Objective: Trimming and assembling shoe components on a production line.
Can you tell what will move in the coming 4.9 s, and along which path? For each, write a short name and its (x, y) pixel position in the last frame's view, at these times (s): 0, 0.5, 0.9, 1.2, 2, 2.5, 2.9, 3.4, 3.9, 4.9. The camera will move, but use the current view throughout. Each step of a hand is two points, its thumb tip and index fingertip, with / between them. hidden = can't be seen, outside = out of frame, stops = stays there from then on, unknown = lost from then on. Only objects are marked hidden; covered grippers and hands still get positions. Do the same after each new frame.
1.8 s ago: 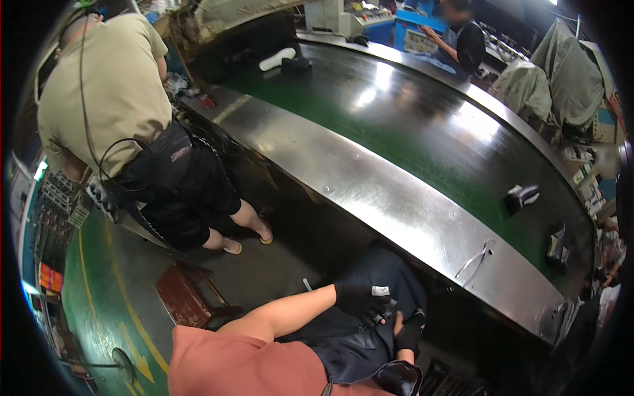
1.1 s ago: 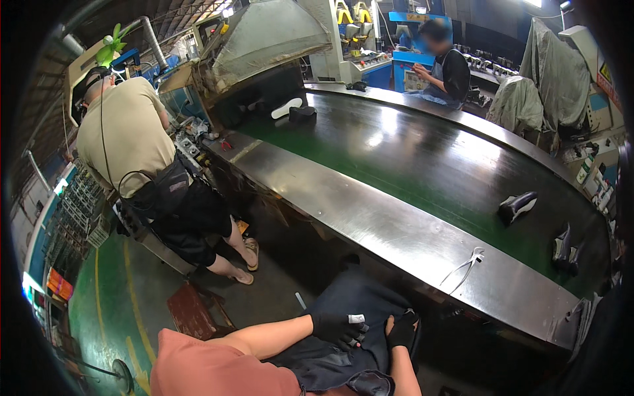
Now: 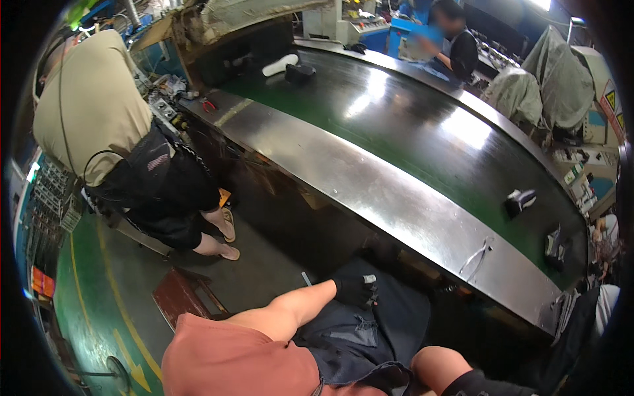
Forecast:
left hand: (363, 301)/(372, 295) (372, 289)/(369, 290) (369, 295)/(366, 296) (371, 284)/(371, 291) (373, 281)/(375, 291) stops
right hand: (472, 341)/(510, 308) (401, 320)/(419, 317) (399, 307)/(416, 303) (398, 306)/(414, 303) stops

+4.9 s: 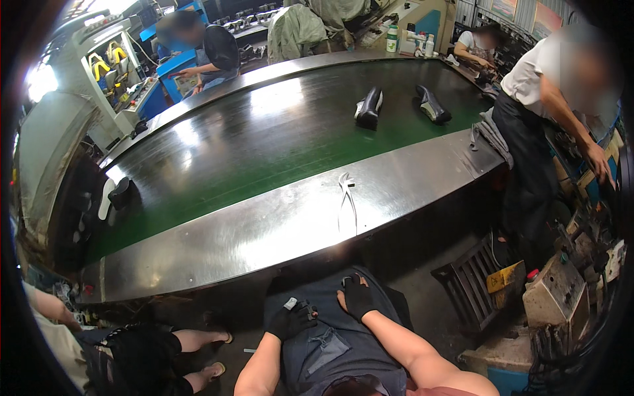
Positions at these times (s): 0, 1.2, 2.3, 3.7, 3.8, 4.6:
left hand: (293, 300)/(308, 304) (293, 300)/(309, 304) (324, 287)/(335, 294) (334, 297)/(333, 297) stops
right hand: (339, 293)/(346, 281) (340, 295)/(347, 278) (319, 281)/(323, 277) (338, 302)/(336, 288) (337, 300)/(336, 288) (350, 280)/(341, 300)

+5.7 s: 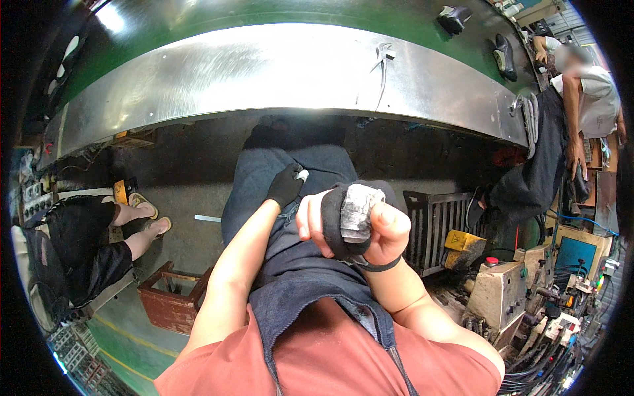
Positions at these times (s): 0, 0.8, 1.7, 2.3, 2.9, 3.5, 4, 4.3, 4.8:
left hand: (306, 177)/(301, 174) (305, 176)/(302, 172) (314, 182)/(312, 178) (315, 206)/(317, 206) (303, 182)/(302, 176) (309, 184)/(304, 178) (305, 184)/(302, 175) (305, 182)/(302, 174) (305, 174)/(300, 169)
right hand: (376, 210)/(335, 247) (302, 195)/(312, 143) (323, 206)/(290, 185) (340, 224)/(328, 210) (351, 207)/(329, 193) (338, 210)/(314, 206) (339, 217)/(325, 205) (337, 233)/(334, 215) (361, 203)/(343, 190)

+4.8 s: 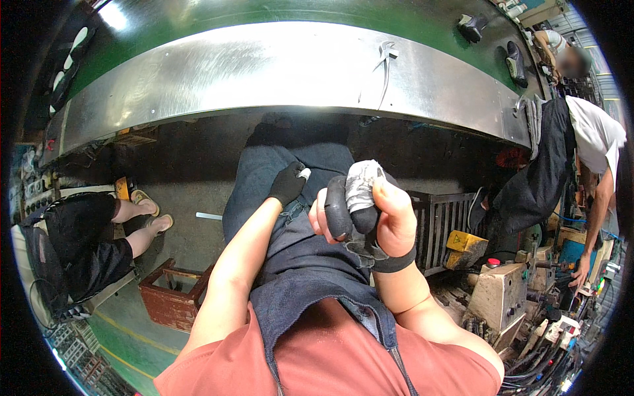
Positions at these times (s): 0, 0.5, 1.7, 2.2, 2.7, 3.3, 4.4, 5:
left hand: (307, 172)/(303, 167) (309, 177)/(305, 171) (299, 161)/(304, 163) (197, 159)/(231, 179) (185, 189)/(220, 205) (182, 189)/(221, 212) (193, 189)/(238, 215) (200, 192)/(247, 220)
right hand: (362, 200)/(345, 187) (374, 214)/(368, 183) (347, 180)/(341, 168) (323, 192)/(334, 173) stops

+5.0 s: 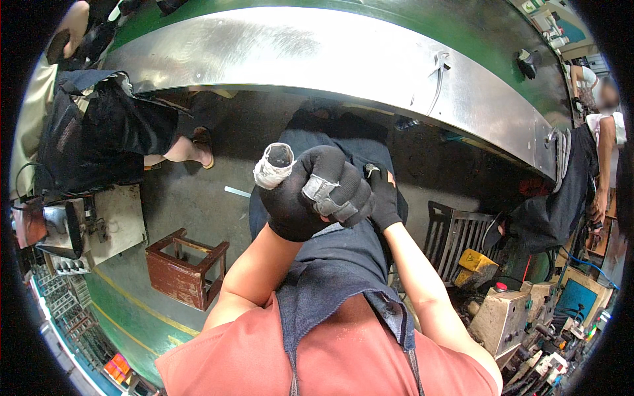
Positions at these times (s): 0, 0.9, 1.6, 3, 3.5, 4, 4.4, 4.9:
left hand: (265, 153)/(306, 194) (360, 182)/(377, 152) (348, 167)/(372, 148) (366, 194)/(384, 197) (308, 157)/(334, 192) (182, 2)/(181, 7) outside outside
right hand: (359, 184)/(371, 170) (329, 209)/(350, 144) (352, 183)/(368, 120) (365, 178)/(366, 140) (362, 190)/(388, 173) (373, 164)/(396, 154) (370, 154)/(375, 154) (375, 154)/(392, 152)

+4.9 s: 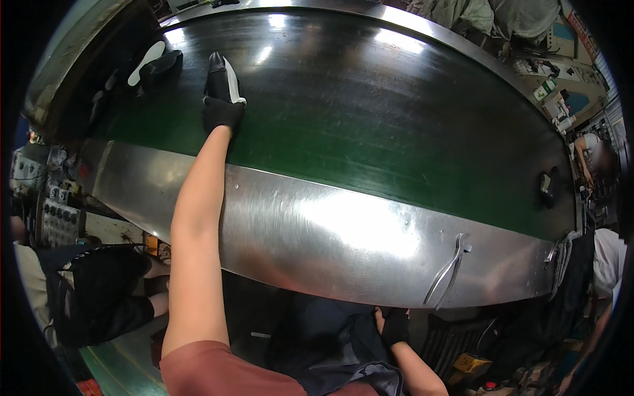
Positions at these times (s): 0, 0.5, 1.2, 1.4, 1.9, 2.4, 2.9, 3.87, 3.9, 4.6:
metal lasting pliers: (451, 266) (451, 266) (451, 266) (451, 266) (451, 266) (446, 264) (436, 368) (390, 387) (391, 387) outside
black shoe on a last with white insole: (222, 85) (283, 276) outside outside outside (364, 392) (355, 391) (356, 394) (356, 394) (349, 387)
left hand: (242, 101)/(210, 103) (217, 304)/(221, 275) outside outside outside/(383, 390) (384, 379)/(391, 371) (379, 381)/(381, 365) (376, 384)/(393, 372) (376, 383)/(393, 371) (366, 364)/(379, 360)
right hand: (379, 309)/(395, 302) (387, 296)/(390, 298) (407, 333)/(405, 327) (421, 337)/(425, 328) (435, 318)/(445, 311) (433, 271)/(437, 266) (427, 367)/(413, 362) (381, 389)/(385, 384) (381, 389)/(385, 383) outside/(352, 392)

